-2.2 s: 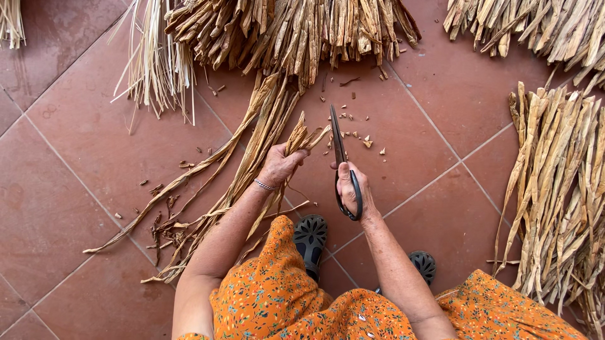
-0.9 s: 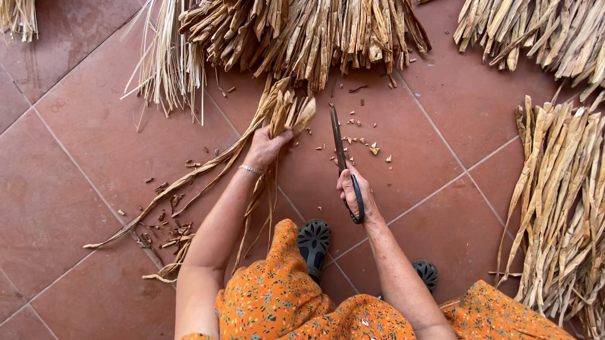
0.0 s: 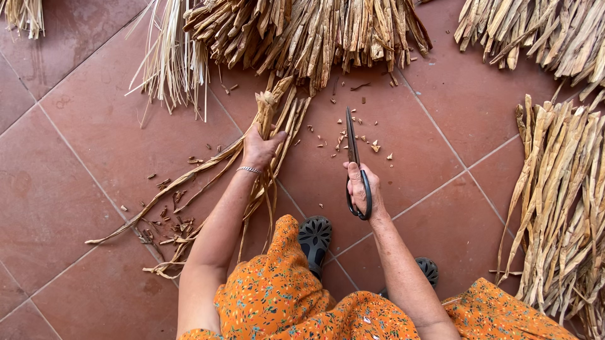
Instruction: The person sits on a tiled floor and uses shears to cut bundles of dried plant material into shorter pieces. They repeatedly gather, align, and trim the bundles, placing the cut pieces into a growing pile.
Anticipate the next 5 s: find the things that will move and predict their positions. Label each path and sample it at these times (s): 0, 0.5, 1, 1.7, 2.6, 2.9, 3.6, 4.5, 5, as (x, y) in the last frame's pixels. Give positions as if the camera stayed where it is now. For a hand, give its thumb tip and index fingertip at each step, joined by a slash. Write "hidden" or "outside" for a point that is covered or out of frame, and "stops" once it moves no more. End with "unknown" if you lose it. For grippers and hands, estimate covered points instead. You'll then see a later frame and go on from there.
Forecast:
black metal shears: (354, 164) (352, 166) (342, 166) (352, 164) (345, 165) (341, 169) (350, 169) (342, 170) (350, 169)
handful of long dried stalks: (257, 168) (262, 165) (271, 182) (266, 177) (273, 187) (277, 187) (264, 173) (271, 188) (257, 170)
left hand: (284, 131)/(276, 127) (287, 132)/(284, 129) (302, 154)/(304, 150) (294, 145)/(286, 136) (310, 167)/(309, 156) (315, 165)/(312, 156) (300, 143)/(290, 139) (309, 163)/(305, 151) (278, 138)/(274, 129)
right hand: (353, 165)/(345, 169) (348, 167)/(342, 166) (340, 168)/(337, 158) (351, 163)/(341, 166) (342, 167)/(341, 159) (337, 171)/(337, 164) (348, 168)/(342, 171) (338, 172)/(339, 170) (349, 168)/(341, 174)

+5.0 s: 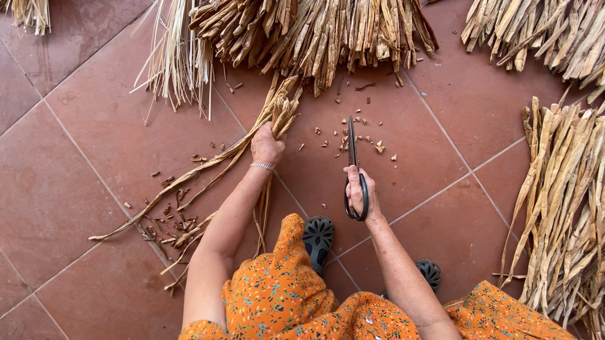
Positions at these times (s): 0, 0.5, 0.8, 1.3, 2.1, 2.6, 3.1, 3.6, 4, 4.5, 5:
black metal shears: (354, 168) (350, 164) (348, 165) (345, 168) (348, 168) (349, 165) (340, 168) (341, 169) (341, 170) (343, 170) (345, 168)
handful of long dried stalks: (260, 170) (267, 176) (270, 185) (273, 188) (249, 151) (274, 178) (285, 183) (287, 183) (288, 183) (282, 184) (267, 181)
left hand: (281, 138)/(277, 128) (294, 147)/(296, 142) (300, 160)/(302, 157) (306, 160)/(308, 160) (273, 109)/(263, 106) (301, 142)/(298, 135) (309, 148)/(310, 144) (310, 150)/(311, 149) (310, 150)/(310, 152) (306, 152)/(306, 151) (286, 145)/(275, 134)
right hand: (353, 167)/(344, 173) (351, 167)/(345, 161) (348, 167)/(346, 158) (342, 171)/(342, 166) (345, 168)/(341, 170) (346, 169)/(341, 164) (341, 173)/(336, 160) (341, 172)/(337, 162) (338, 174)/(335, 168) (342, 170)/(338, 170) (341, 167)/(335, 172)

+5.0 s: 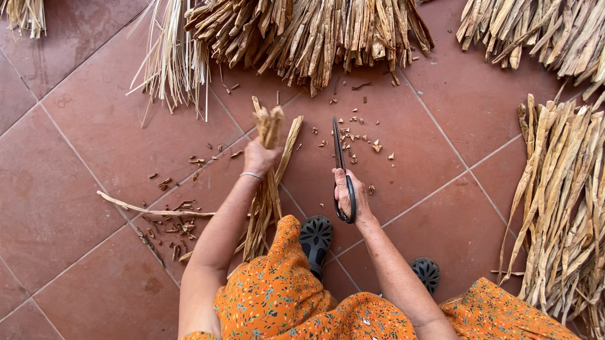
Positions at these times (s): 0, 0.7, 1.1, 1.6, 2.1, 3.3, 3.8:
handful of long dried stalks: (265, 184) (277, 187) (281, 189) (252, 182) (262, 177) (282, 187) (276, 179)
left hand: (283, 148)/(272, 137) (295, 154)/(295, 149) (303, 159)/(302, 152) (257, 138)/(253, 134) (273, 130)/(267, 126) (302, 162)/(302, 161) (294, 158)/(293, 154)
right hand: (338, 170)/(332, 175) (332, 175)/(333, 165) (333, 174)/(332, 167) (342, 168)/(335, 172) (334, 171)/(330, 171) (338, 170)/(338, 165) (340, 179)/(353, 159)

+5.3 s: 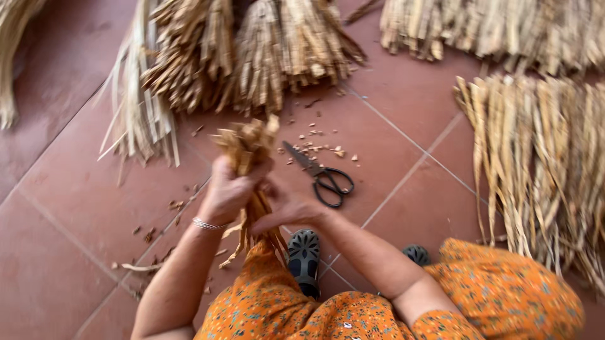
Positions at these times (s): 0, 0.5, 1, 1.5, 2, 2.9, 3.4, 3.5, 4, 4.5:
handful of long dried stalks: (253, 194) (216, 131) (354, 140) (464, 181) (454, 200) (459, 203) (477, 184) stops
left hand: (268, 163)/(266, 157) (175, 74)/(164, 69) (322, 71)/(313, 66) (485, 120)/(454, 103) (452, 257)/(437, 251) (471, 241)/(466, 240) (431, 242)/(432, 219) (433, 244)/(448, 225) (385, 206)/(388, 197) (274, 163)/(272, 155)
right hand: (253, 232)/(241, 178) (300, 188)/(296, 176) (443, 229)/(449, 216) (453, 268)/(460, 264) (437, 269)/(465, 260) outside (478, 280)/(492, 277) (457, 260)/(476, 253) (445, 237)/(470, 220) (442, 200)/(449, 191)

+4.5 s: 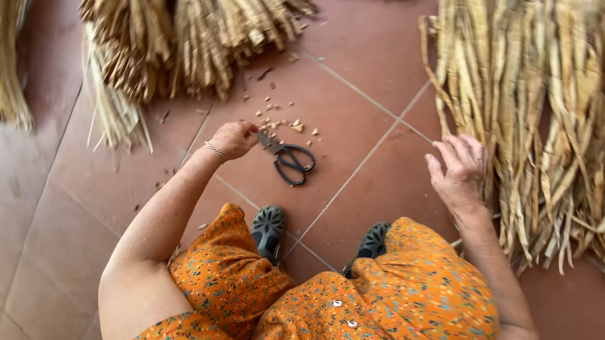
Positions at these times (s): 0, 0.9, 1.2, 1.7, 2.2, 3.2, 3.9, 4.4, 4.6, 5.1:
black metal shears: (281, 154) (300, 147) (290, 136) (275, 135) (274, 125) stops
thick bundle of golden-brown dried stalks: (265, 14) (265, 14) (265, 14) outside outside outside outside outside outside outside
slim tied bundle of dried stalks: (208, 42) (208, 42) (208, 42) (208, 42) (208, 42) outside outside outside stops
single dried binding strand: hidden hidden outside outside outside (296, 33) outside outside (304, 4) (291, 8)
left hand: (256, 137)/(256, 130) (231, 84)/(230, 82) (264, 15)/(258, 11) outside (280, 43)/(266, 2) (274, 36)/outside (227, 4)/outside (295, 7)/outside (280, 11)/outside outside
right hand: (429, 157)/(436, 146) (327, 171)/(324, 156) (318, 165)/(318, 153) (300, 159)/(298, 151) (319, 97)/(321, 96) (295, 57)/(303, 36) outside (298, 7)/outside (281, 21)/outside outside

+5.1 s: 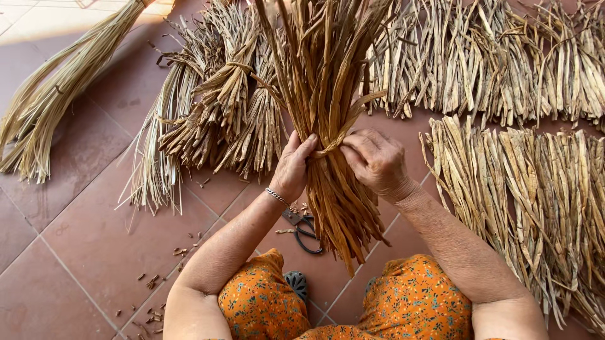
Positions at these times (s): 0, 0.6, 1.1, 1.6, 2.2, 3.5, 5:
thick bundle of golden-brown dried stalks: (326, 118) (309, 127) (305, 138) (300, 131) (277, 136) (188, 159) (160, 279)
single dried binding strand: (329, 148) (320, 168) (327, 164) (320, 179) (339, 142) (435, 143) (165, 289)
left hand: (311, 138)/(316, 126) (317, 149)/(317, 143) (312, 155)/(310, 141) (316, 160)/(321, 144) (298, 156)/(291, 137) (172, 158)/(176, 147) (143, 256)/(151, 252)
right hand: (344, 145)/(347, 138) (329, 163)/(331, 158) (342, 146)/(341, 141) (321, 163)/(320, 152) (376, 124)/(360, 131) (441, 134)/(433, 136) (242, 296)/(231, 301)

